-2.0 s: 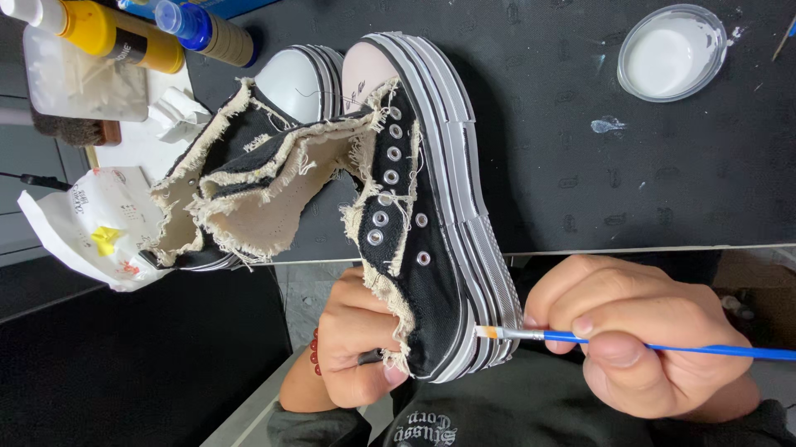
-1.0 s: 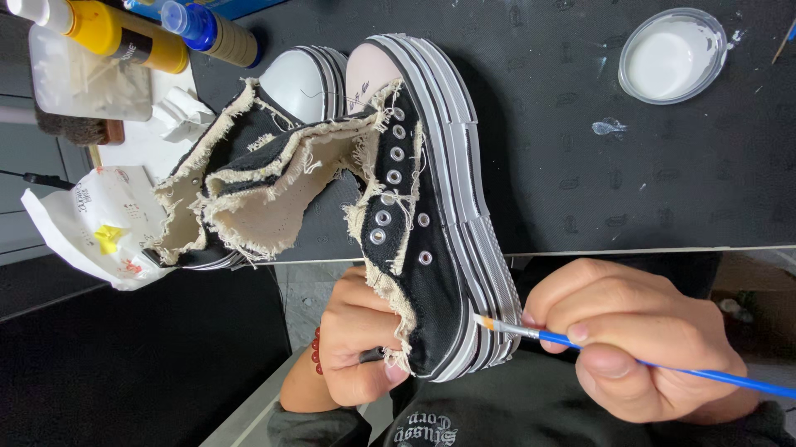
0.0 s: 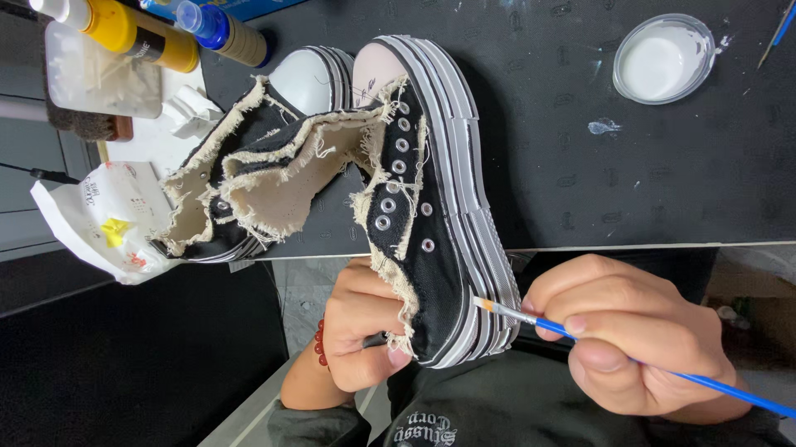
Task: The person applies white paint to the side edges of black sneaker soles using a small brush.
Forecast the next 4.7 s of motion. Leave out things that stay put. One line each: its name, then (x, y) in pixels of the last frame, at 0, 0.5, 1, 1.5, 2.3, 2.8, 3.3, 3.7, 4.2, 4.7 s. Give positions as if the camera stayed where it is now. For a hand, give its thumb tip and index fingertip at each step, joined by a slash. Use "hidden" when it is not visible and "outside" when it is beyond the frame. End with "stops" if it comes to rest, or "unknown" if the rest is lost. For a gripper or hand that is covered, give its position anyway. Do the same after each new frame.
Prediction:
black frayed sneaker with pinkish toe cap: (420, 204) (419, 202) (434, 198) (433, 199) (413, 216) (409, 213) (426, 212) (436, 207) (435, 204) (436, 200)
small blue-handled flat paintbrush: (634, 355) (631, 400) outside outside (689, 407) (688, 430) (701, 414) (712, 397) (708, 377) (718, 345)
left hand: (400, 353)/(386, 338) (401, 350)/(383, 334) (432, 338)/(411, 318) (453, 324)/(428, 317) (453, 304)/(440, 301) (451, 300)/(437, 298) (442, 298)/(426, 296) (442, 302)/(421, 296) (438, 305)/(419, 296) (432, 304)/(414, 289)
right hand: (581, 349)/(586, 318) (588, 388)/(592, 353) outside (749, 8)/(745, 34) (695, 431)/(663, 355) (671, 445)/(658, 362) (687, 424)/(667, 350) (697, 394)/(670, 334) (701, 379)/(671, 332) (685, 336)/(657, 299)

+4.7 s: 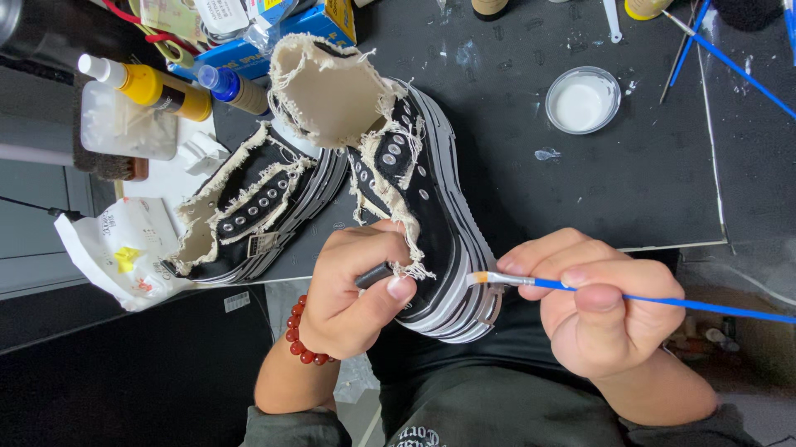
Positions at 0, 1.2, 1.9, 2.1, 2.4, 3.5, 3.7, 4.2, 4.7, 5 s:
black frayed sneaker with pinkish toe cap: (410, 202) (408, 200) (403, 201) (401, 202) (397, 203) (400, 202) (402, 201) (395, 203) (388, 204) (388, 209)
small blue-handled flat paintbrush: (632, 298) (562, 398) (543, 411) (559, 399) (553, 410) (582, 382) (606, 373) (664, 308) (666, 353) (632, 426)
left hand: (409, 286)/(394, 282) (426, 270)/(414, 272) (428, 270)/(416, 272) (428, 271)/(415, 274) (426, 270)/(413, 276) (424, 272)/(412, 277) (424, 271)/(413, 273) (423, 270)/(407, 276) (436, 262)/(422, 274) (455, 262)/(433, 271)
right hand: (606, 292)/(586, 271) (555, 433)/(547, 361) (526, 437)/(525, 372) (546, 424)/(551, 358) (549, 446)/(548, 374) (571, 397)/(572, 341) (600, 394)/(596, 334) (645, 318)/(610, 289) (680, 378)/(648, 313) (614, 437)/(623, 366)

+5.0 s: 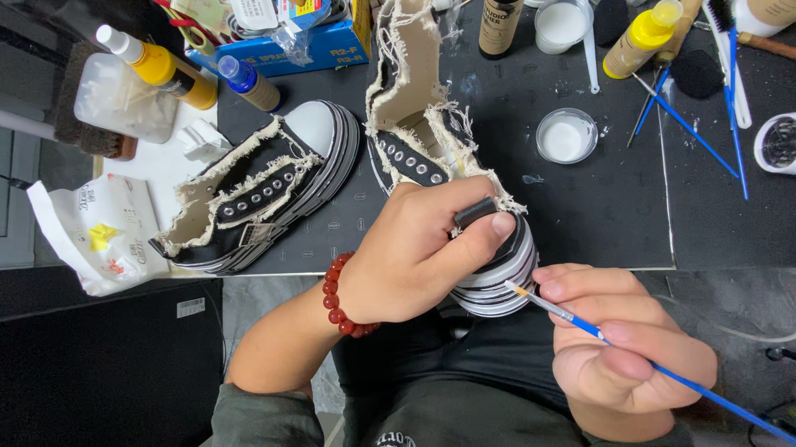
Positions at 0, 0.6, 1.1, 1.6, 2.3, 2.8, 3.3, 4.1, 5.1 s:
black frayed sneaker with pinkish toe cap: (448, 178) (444, 181) (442, 180) (442, 181) (440, 181) (439, 180) (446, 179) (463, 185) (467, 185)
small blue-handled flat paintbrush: (647, 360) (611, 371) (589, 378) (574, 385) (547, 390) (587, 390) (606, 369) (669, 335) (665, 310)
left hand: (507, 221)/(477, 236) (504, 225)/(482, 238) (505, 223)/(482, 237) (505, 224)/(478, 238) (508, 222)/(480, 238) (502, 221)/(481, 239) (501, 220)/(485, 245) (498, 225)/(478, 251) (479, 227)/(456, 251)
right hand: (636, 364)/(634, 318) (604, 378)/(623, 331) (577, 380)/(598, 339) (556, 385)/(581, 346) (513, 377)/(533, 348) (579, 410)/(601, 354) (599, 376)/(614, 333) (654, 333)/(634, 295) (642, 304)/(621, 279)

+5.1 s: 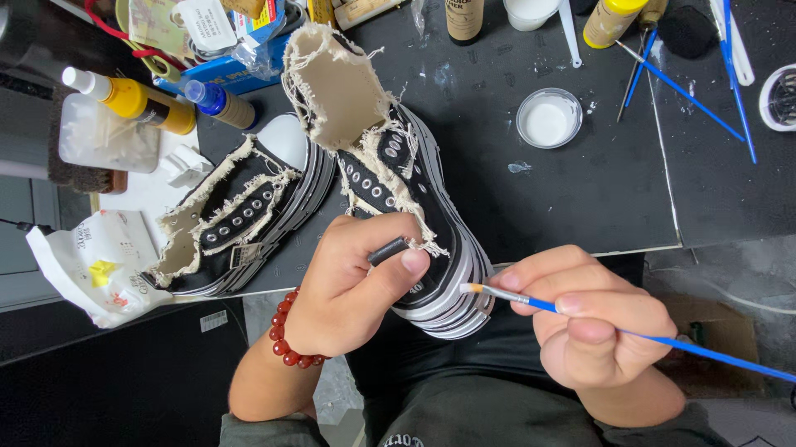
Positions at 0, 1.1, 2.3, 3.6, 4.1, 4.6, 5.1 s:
black frayed sneaker with pinkish toe cap: (408, 209) (383, 238) (387, 241) stops
small blue-handled flat paintbrush: (622, 332) (555, 348) (558, 311) (549, 331) (542, 365) (545, 368) (545, 357)
left hand: (420, 254)/(404, 279) (363, 340)/(358, 338) (367, 338)/(357, 339) (357, 352)/(351, 345) (356, 356)/(353, 351) stops
right hand: (596, 327)/(579, 296) (541, 350)/(526, 323) (544, 316)/(525, 301) (541, 330)/(524, 314) (523, 366)/(521, 330) (532, 365)/(532, 335) (520, 355)/(527, 323)

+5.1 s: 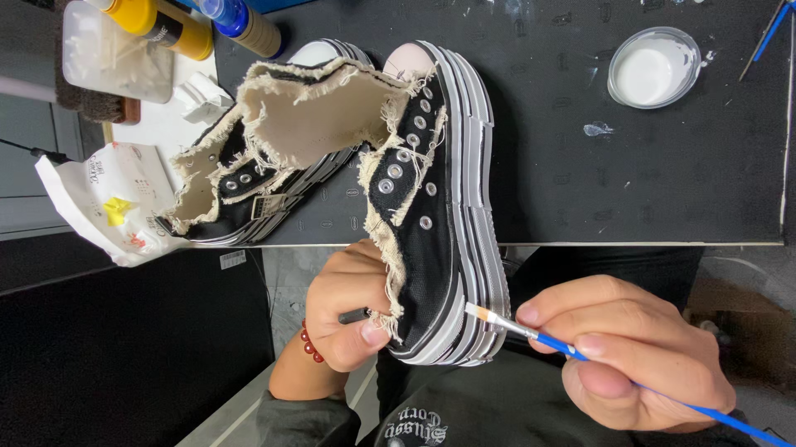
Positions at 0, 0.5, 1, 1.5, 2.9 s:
small blue-handled flat paintbrush: (622, 376) (611, 374) (593, 410) (600, 383) (600, 350)
right hand: (589, 369)/(600, 327) (576, 371)/(586, 330) (557, 400)/(575, 367) (576, 376)/(587, 338) (596, 350)/(569, 312)

